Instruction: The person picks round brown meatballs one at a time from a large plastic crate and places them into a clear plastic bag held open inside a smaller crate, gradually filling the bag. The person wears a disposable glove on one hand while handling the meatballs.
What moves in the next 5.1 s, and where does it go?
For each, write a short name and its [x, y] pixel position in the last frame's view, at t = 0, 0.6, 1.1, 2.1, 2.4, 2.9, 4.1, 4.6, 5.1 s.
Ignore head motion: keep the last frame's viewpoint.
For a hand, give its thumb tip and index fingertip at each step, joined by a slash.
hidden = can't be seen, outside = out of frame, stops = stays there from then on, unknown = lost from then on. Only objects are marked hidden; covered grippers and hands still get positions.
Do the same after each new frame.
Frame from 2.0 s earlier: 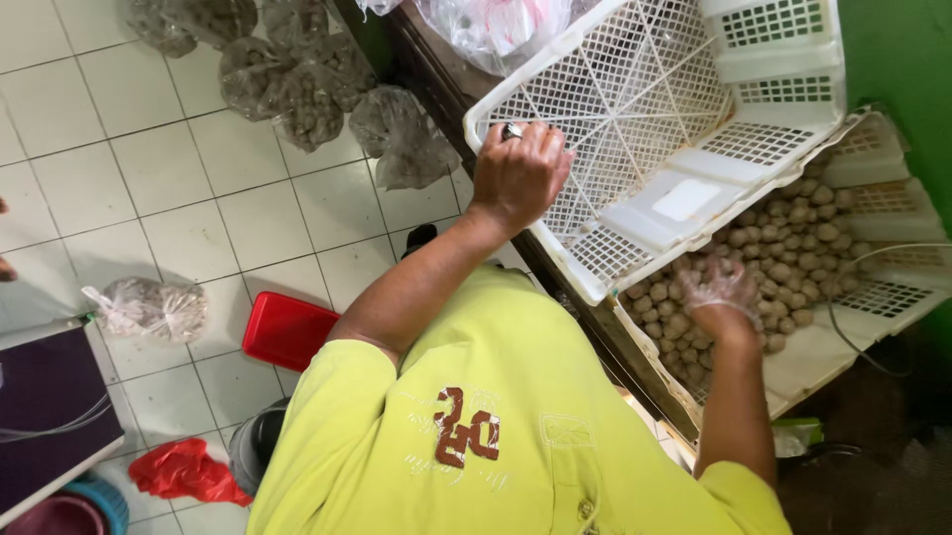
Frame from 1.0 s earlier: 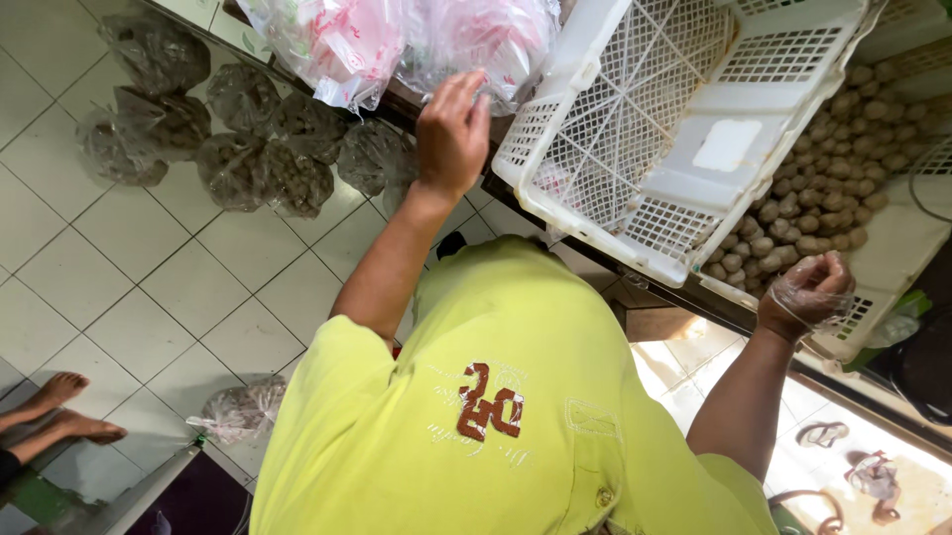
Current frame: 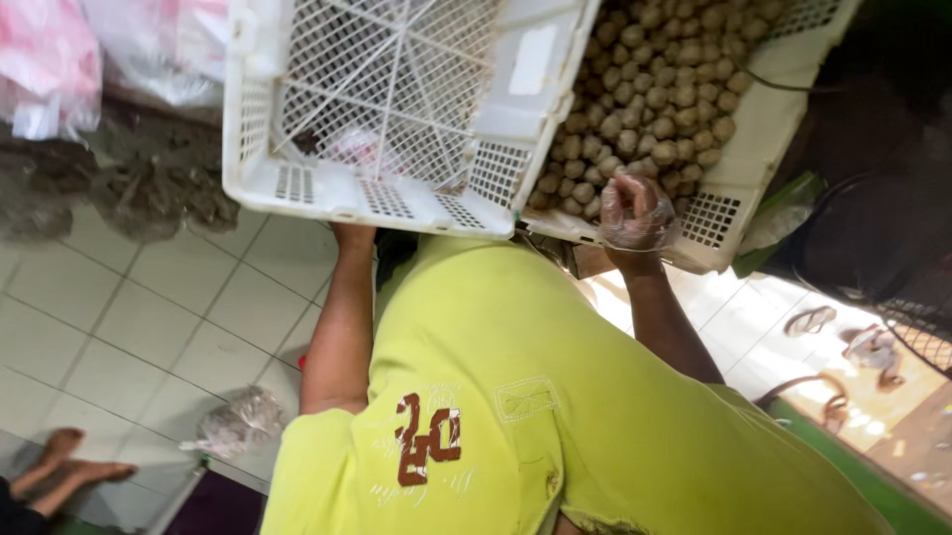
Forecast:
clear plastic bag with red print: [354, 149] [167, 246] [434, 156] [453, 179] [441, 186] [443, 233] [413, 163] [477, 214] [434, 174]
left hand: [364, 160]/[351, 145] [155, 291]/[124, 275] [356, 140]/[343, 119] [408, 143]/[402, 105] [397, 146]/[396, 131] [397, 195]/[403, 169] [424, 181]/[427, 174] [383, 198]/[344, 128] [368, 150]/[368, 133]
right hand: [613, 188]/[619, 179] [624, 170]/[638, 161] [478, 142]/[508, 92] [529, 166]/[530, 171] [542, 174]/[537, 186] [547, 205]/[552, 191] [453, 179]/[448, 177] [603, 206]/[602, 199] [535, 123]/[540, 122]

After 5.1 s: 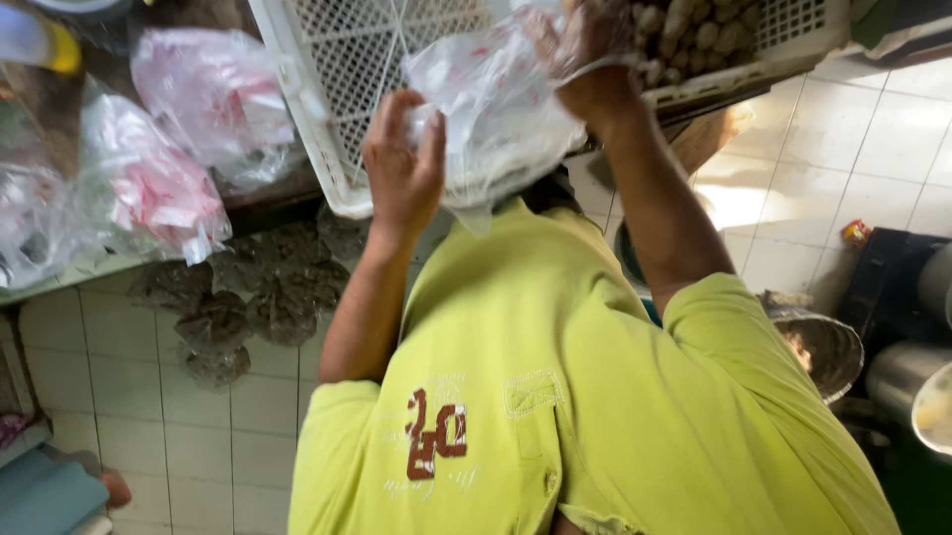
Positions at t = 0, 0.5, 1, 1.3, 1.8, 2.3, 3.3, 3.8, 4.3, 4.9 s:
clear plastic bag with red print: [491, 111] [453, 101] [462, 83] [454, 88] [455, 80] [464, 86] [450, 95] [444, 105] [433, 79] [452, 94]
round brown meatball: hidden hidden hidden outside outside [452, 93] [452, 93] [452, 93] hidden hidden
round brown meatball: hidden hidden hidden hidden hidden hidden [622, 19] [465, 62] hidden hidden
left hand: [428, 120]/[420, 106] [413, 108]/[410, 84] [419, 100]/[402, 80] [425, 96]/[406, 79] [416, 94]/[409, 62] [424, 96]/[422, 63] [406, 107]/[405, 75] [411, 84]/[410, 56] [415, 53]/[417, 33] [428, 96]/[424, 80]
right hand: [555, 21]/[559, 20] [488, 127]/[485, 117] [650, 40]/[641, 25] [624, 5]/[618, 18] outside [638, 26]/[623, 5] [634, 43]/[628, 30] [520, 72]/[496, 24] [615, 16]/outside [621, 22]/[626, 14]

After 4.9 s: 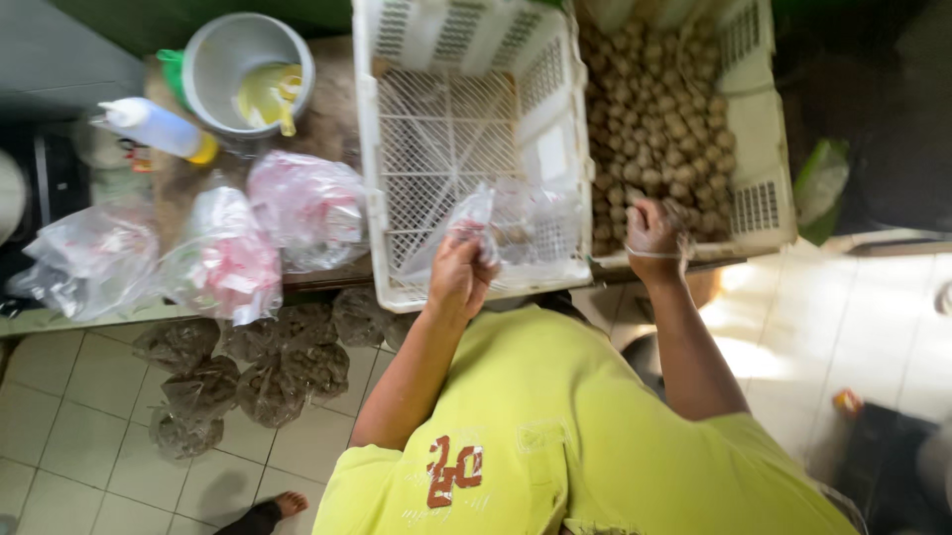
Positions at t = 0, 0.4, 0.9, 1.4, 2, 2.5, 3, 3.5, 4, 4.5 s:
round brown meatball: hidden hidden hidden [634, 151] [556, 221] [499, 228] hidden hidden hidden hidden
left hand: [479, 233]/[478, 221] [493, 262]/[488, 240] [474, 247]/[475, 230] [464, 243]/[472, 249] [461, 242]/[476, 221] [459, 241]/[470, 213] [457, 240]/[467, 211] [458, 242]/[465, 211] [457, 244]/[467, 211] [459, 240]/[472, 206]
right hand: [631, 206]/[635, 201] [640, 192]/[636, 176] [631, 177]/[631, 160] [616, 156]/[615, 144] [585, 221]/[571, 198] [610, 200]/[609, 186] [566, 196]/[560, 182] [608, 202]/[601, 198] [593, 178]/[590, 169] [607, 212]/[591, 201]

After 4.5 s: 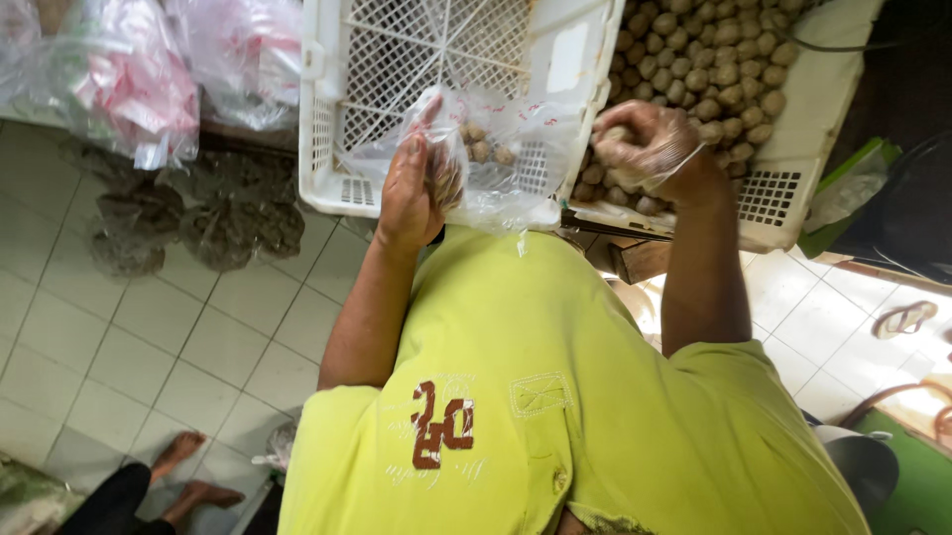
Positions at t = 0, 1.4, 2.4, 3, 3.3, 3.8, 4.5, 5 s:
left hand: [415, 131]/[444, 91] [408, 136]/[436, 97] [409, 147]/[434, 108] [401, 145]/[425, 106] [396, 146]/[414, 108] [393, 150]/[413, 110] [420, 135]/[445, 100] [418, 150]/[444, 112]
right hand: [603, 148]/[590, 128] [676, 119]/[682, 97] [649, 164]/[660, 153] [632, 125]/[634, 105] [683, 142]/[684, 130] [671, 57]/[666, 43] [651, 128]/[648, 109] [656, 91]/[657, 79]

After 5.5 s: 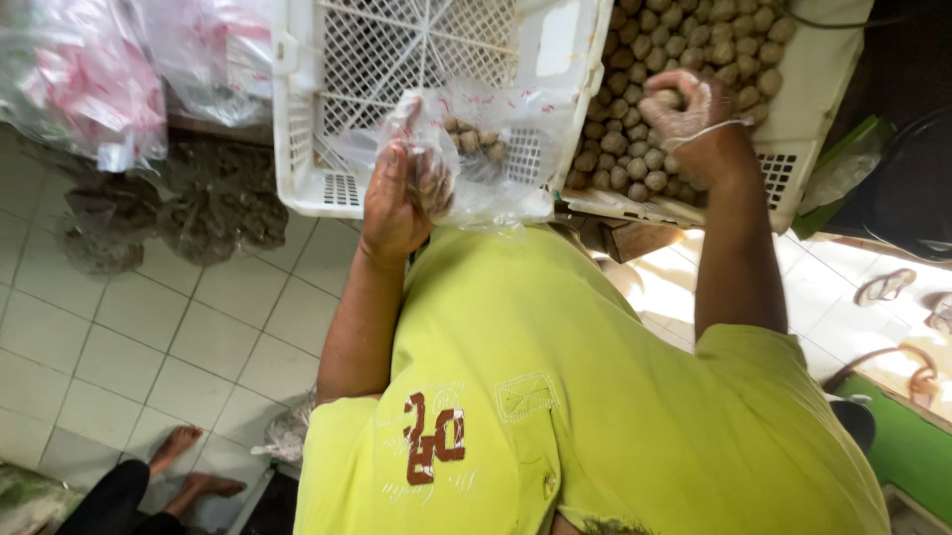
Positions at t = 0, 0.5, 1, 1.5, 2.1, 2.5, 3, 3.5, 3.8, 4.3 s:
round brown meatball: hidden hidden hidden [652, 116] [484, 171] hidden hidden hidden hidden hidden
right hand: [649, 113]/[654, 101] [633, 53]/[632, 46] [618, 125]/[620, 105] [645, 112]/[652, 97] [569, 127]/[568, 102] [708, 105]/[699, 76] [522, 170]/[502, 141] [644, 102]/[653, 94] [670, 113]/[671, 96] [493, 171]/[498, 171]

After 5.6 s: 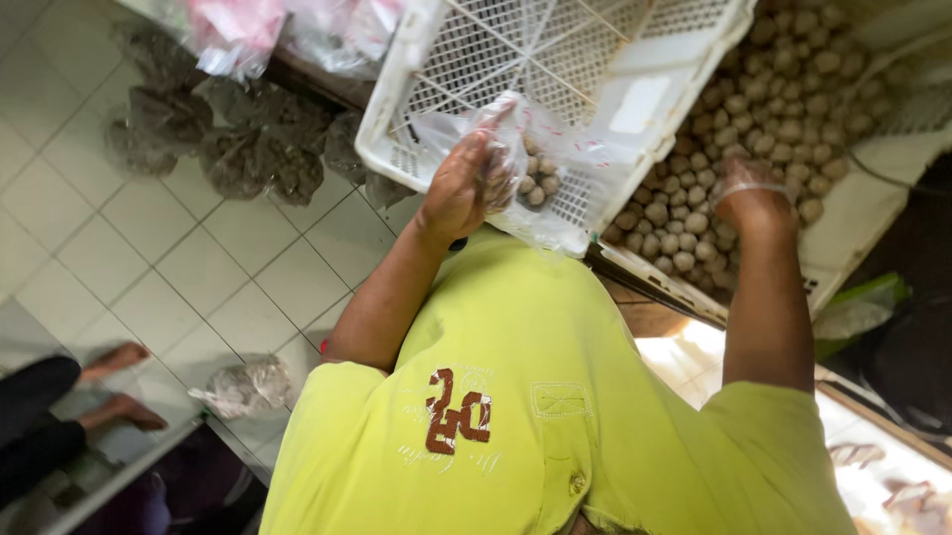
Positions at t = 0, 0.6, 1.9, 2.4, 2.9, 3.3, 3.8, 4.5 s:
left hand: [477, 134]/[511, 105] [484, 141]/[511, 109] [452, 134]/[486, 108] [446, 141]/[479, 110] [445, 138]/[479, 109] [438, 154]/[458, 139] [453, 143]/[488, 116] [443, 143]/[479, 112]
right hand: [724, 180]/[729, 172] [573, 190]/[567, 164] [691, 160]/[695, 158] [667, 214]/[674, 198] [625, 186]/[639, 160] [623, 203]/[625, 184] [699, 180]/[706, 173] [716, 124]/[724, 109]

